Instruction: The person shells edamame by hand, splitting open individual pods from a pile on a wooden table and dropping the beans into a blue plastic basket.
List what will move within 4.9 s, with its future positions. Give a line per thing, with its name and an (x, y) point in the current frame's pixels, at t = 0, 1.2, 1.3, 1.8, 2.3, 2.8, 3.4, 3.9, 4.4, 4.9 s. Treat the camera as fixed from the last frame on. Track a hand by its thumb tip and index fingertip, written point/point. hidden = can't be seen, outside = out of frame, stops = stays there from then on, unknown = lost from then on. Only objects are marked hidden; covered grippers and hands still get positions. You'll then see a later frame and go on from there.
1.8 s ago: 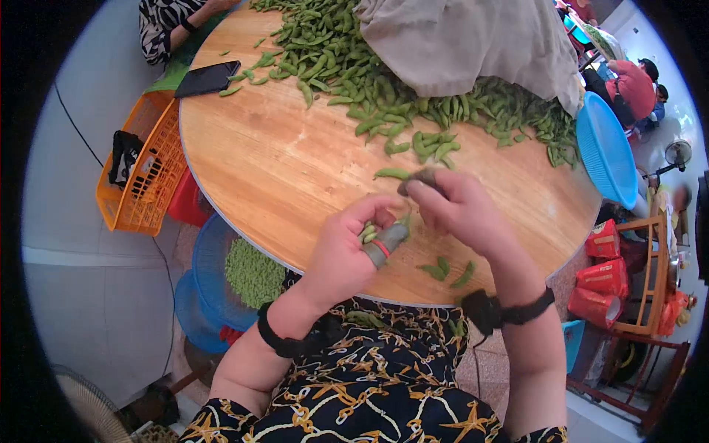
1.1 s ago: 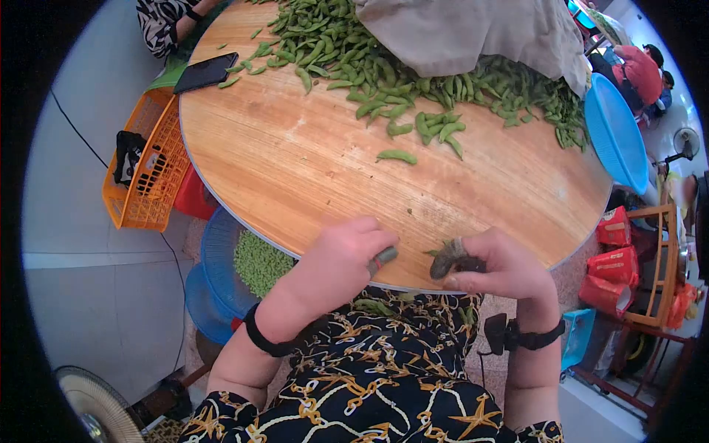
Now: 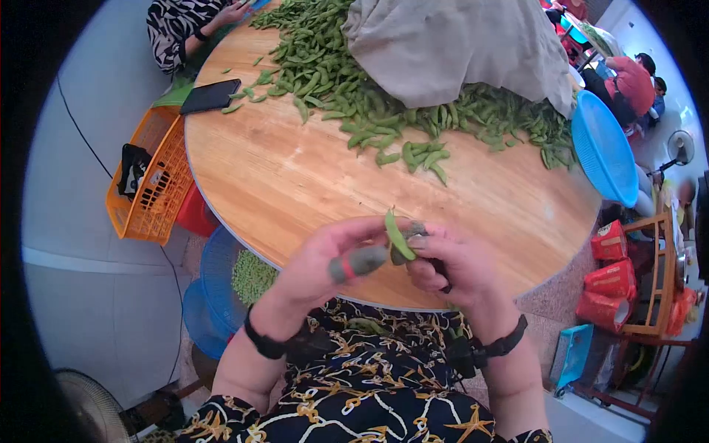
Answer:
small dark curved knife: (440, 272) (440, 265) (441, 263) (447, 250) (445, 230) (434, 231) (441, 257) (447, 278) (462, 270) (458, 160)
green edamame pod: (397, 236) (412, 221) (412, 218) (421, 213) (425, 221) (414, 207) (415, 218) (439, 240) (446, 257) (453, 273)
left hand: (388, 252)/(406, 232) (411, 219)/(417, 226) (414, 215)/(418, 217) (422, 228)/(428, 207) (421, 237)/(435, 203) (408, 209)/(414, 201) (401, 212)/(408, 199) (420, 239)/(433, 228) (394, 204)/(399, 200) (399, 209)/(410, 194)
right hand: (417, 241)/(407, 250) (429, 234)/(416, 246) (429, 232)/(419, 245) (439, 226)/(427, 238) (425, 230)/(433, 226) (415, 220)/(423, 216) (421, 214)/(420, 221) (450, 224)/(446, 226) (447, 288)/(444, 281) (451, 163)/(459, 156)

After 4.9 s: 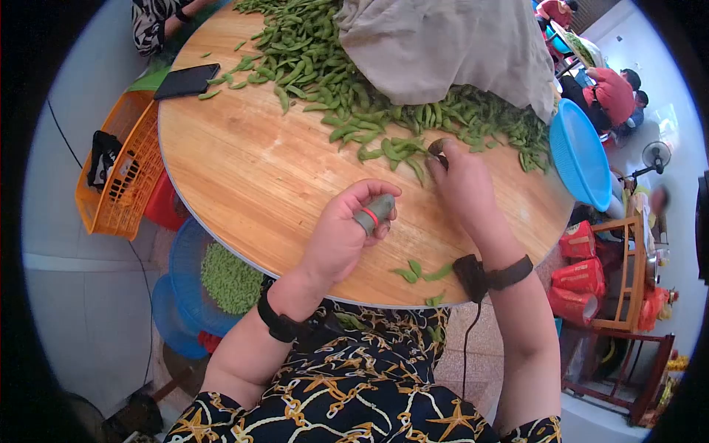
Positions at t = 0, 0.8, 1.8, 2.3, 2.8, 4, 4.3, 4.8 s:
small dark curved knife: (441, 159) (421, 249) (439, 261) (428, 204) (413, 148) (462, 230) (458, 230) (452, 231)
green edamame pod: (425, 153) (381, 193) (412, 209) (423, 241) hidden hidden hidden hidden
green edamame pod: hidden hidden hidden hidden hidden (449, 192) (439, 191) (428, 205)
small bunch of edamame pods: (403, 152) (403, 152) (403, 152) (403, 152) (385, 149) (428, 170) stops
left hand: (386, 207)/(397, 193) (393, 205)/(388, 195) (405, 221)/(407, 198) (418, 242)/(420, 204) (403, 237)/(410, 219) (395, 206)/(395, 201) (399, 215)/(404, 209) (420, 238)/(434, 218)
right hand: (434, 162)/(443, 155) (415, 221)/(406, 243) (422, 227)/(415, 239) (442, 210)/(425, 220) (393, 161)/(393, 167) (434, 242)/(441, 232) (428, 205)/(444, 206) (434, 231)/(435, 230)

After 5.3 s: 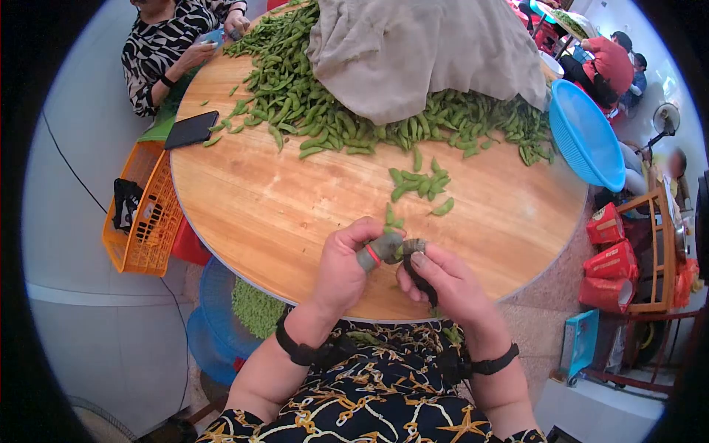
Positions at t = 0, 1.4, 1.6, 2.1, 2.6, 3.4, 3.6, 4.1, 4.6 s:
small dark curved knife: (421, 280) (437, 249) (431, 263) (414, 301) (417, 296) (422, 288) (407, 284) (409, 289) hidden
green edamame pod: (397, 244) (406, 271) (424, 279) hidden hidden hidden hidden hidden hidden
handful of shelled beans: hidden (384, 260) (376, 257) (358, 249) (339, 240) hidden hidden hidden (364, 240)
left hand: (394, 244)/(398, 239) (403, 258)/(411, 242) (404, 271)/(422, 255) (351, 223)/(351, 205) (336, 212)/(346, 207) (378, 251)/(390, 238) (377, 239)/(378, 237) (372, 244)/(379, 244) (385, 242)/(387, 229)
right hand: (414, 258)/(404, 275) (415, 249)/(415, 248) (426, 258)/(426, 261) (393, 300)/(389, 292) (403, 260)/(419, 259) (407, 250)/(403, 265) (398, 258)/(394, 276) (397, 257)/(393, 272) (410, 249)/(401, 259)

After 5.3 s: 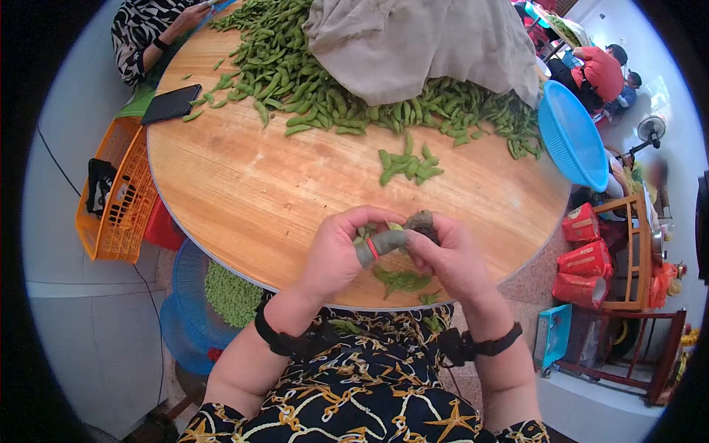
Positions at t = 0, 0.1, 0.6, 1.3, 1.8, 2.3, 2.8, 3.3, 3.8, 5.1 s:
small dark curved knife: hidden hidden (410, 272) hidden hidden (433, 282) (436, 248) (366, 140) (356, 180) (425, 248)
green edamame pod: (397, 230) (392, 241) (387, 238) (389, 230) (401, 241) (415, 242) (405, 230) (390, 216) hidden hidden
green edamame pod: hidden hidden hidden hidden hidden hidden hidden (348, 145) hidden (385, 226)
handful of shelled beans: (364, 233) (363, 232) (356, 226) (365, 232) (370, 242) (387, 237) (350, 236) (320, 212) (338, 221) (357, 224)
left hand: (400, 242)/(401, 221) (391, 234)/(395, 220) (380, 227)/(384, 215) (398, 245)/(392, 218) (397, 247)/(397, 212) (398, 249)/(405, 223) (364, 208)/(372, 204) (314, 185)/(322, 176) (324, 182)/(344, 186) (386, 227)/(390, 218)
right hand: (406, 233)/(404, 242) (402, 233)/(397, 250) (399, 241)/(393, 256) (406, 242)/(400, 250) (415, 227)/(410, 233) (425, 229)/(419, 232) (425, 213)/(421, 215) (360, 146)/(368, 142) (340, 195)/(347, 191) (416, 221)/(405, 229)

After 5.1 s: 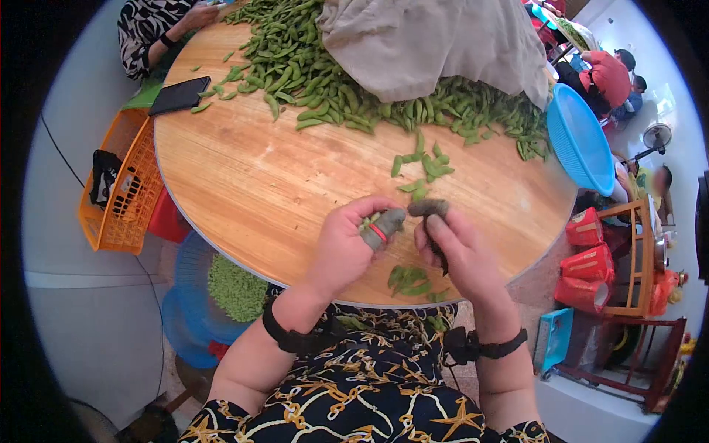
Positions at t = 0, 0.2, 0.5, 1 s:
small dark curved knife: (436, 246) (423, 264) (418, 269) hidden
green edamame pod: (397, 223) (396, 234) (399, 238) (393, 220)
left hand: (398, 223)/(402, 215) (393, 218)/(394, 210) (394, 226)/(388, 220) (406, 228)/(401, 220)
right hand: (428, 218)/(416, 226) (418, 237)/(407, 262) (407, 245)/(403, 265) (403, 244)/(400, 257)

